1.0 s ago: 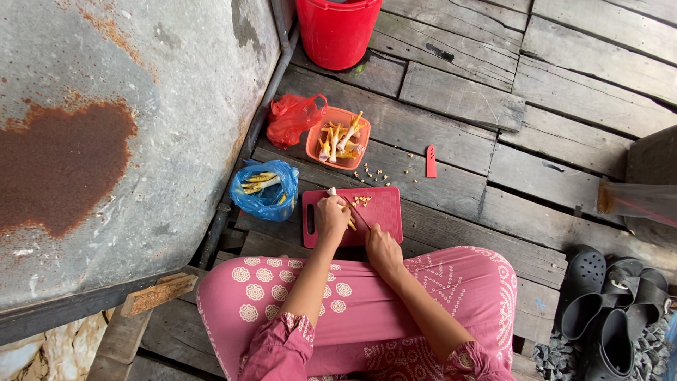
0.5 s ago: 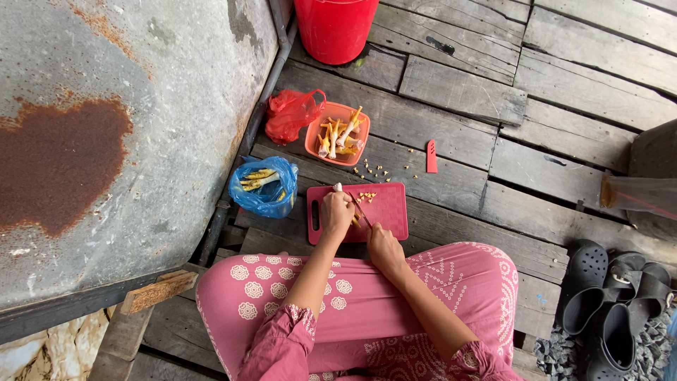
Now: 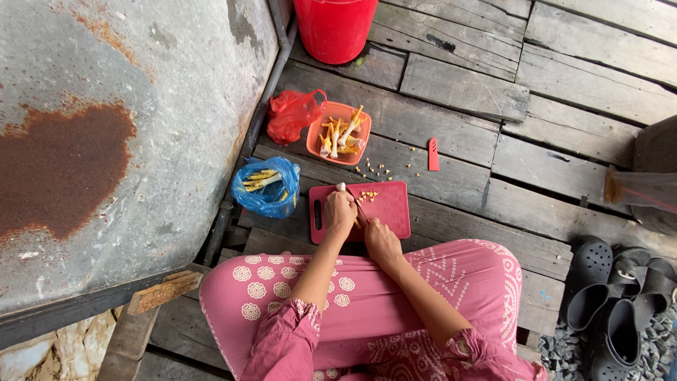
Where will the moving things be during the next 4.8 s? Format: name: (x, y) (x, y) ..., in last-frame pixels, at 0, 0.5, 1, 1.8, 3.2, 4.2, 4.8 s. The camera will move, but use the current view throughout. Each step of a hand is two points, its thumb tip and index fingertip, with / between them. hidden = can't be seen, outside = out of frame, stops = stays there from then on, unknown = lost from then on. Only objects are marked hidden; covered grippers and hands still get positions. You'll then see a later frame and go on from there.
small red kitchen knife: (361, 212) (371, 213) stops
yellow chicken foot: (347, 202) (339, 196) (348, 143) stops
yellow chicken foot: (263, 184) (263, 184) (263, 184) hidden (338, 202) stops
left hand: (350, 201)/(351, 200) (344, 192)/(341, 193) (321, 147)/(329, 138) (272, 187)/(268, 184) (345, 204)/(341, 192) (356, 198)/(357, 196) (357, 197)/(357, 196)
right hand: (367, 225)/(375, 231) (377, 230)/(384, 238) (380, 230)/(387, 238) (379, 226)/(387, 234) stops

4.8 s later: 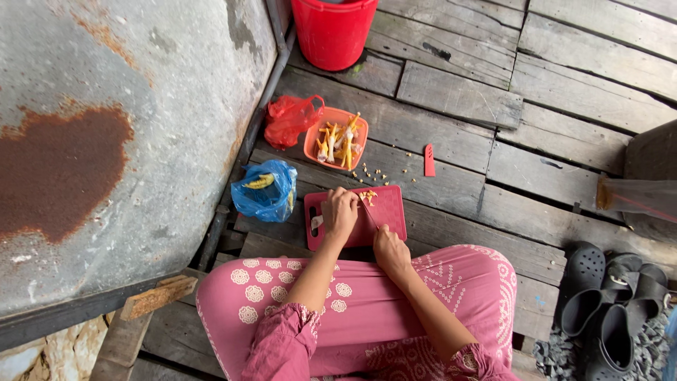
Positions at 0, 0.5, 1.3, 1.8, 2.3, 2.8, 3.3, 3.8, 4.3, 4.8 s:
yellow chicken foot: (334, 212) (327, 206) (333, 207) (333, 205) (331, 209) (339, 218) (341, 213) (343, 212) (346, 219) (348, 215)
left hand: (357, 202)/(356, 201) (341, 211)/(335, 197) (354, 205)/(353, 204) (355, 206)/(354, 204) (344, 214)/(343, 202) (345, 210)/(339, 206) (352, 207)/(351, 204) (353, 204)/(352, 204) (348, 201)/(345, 195) (352, 206)/(346, 200)

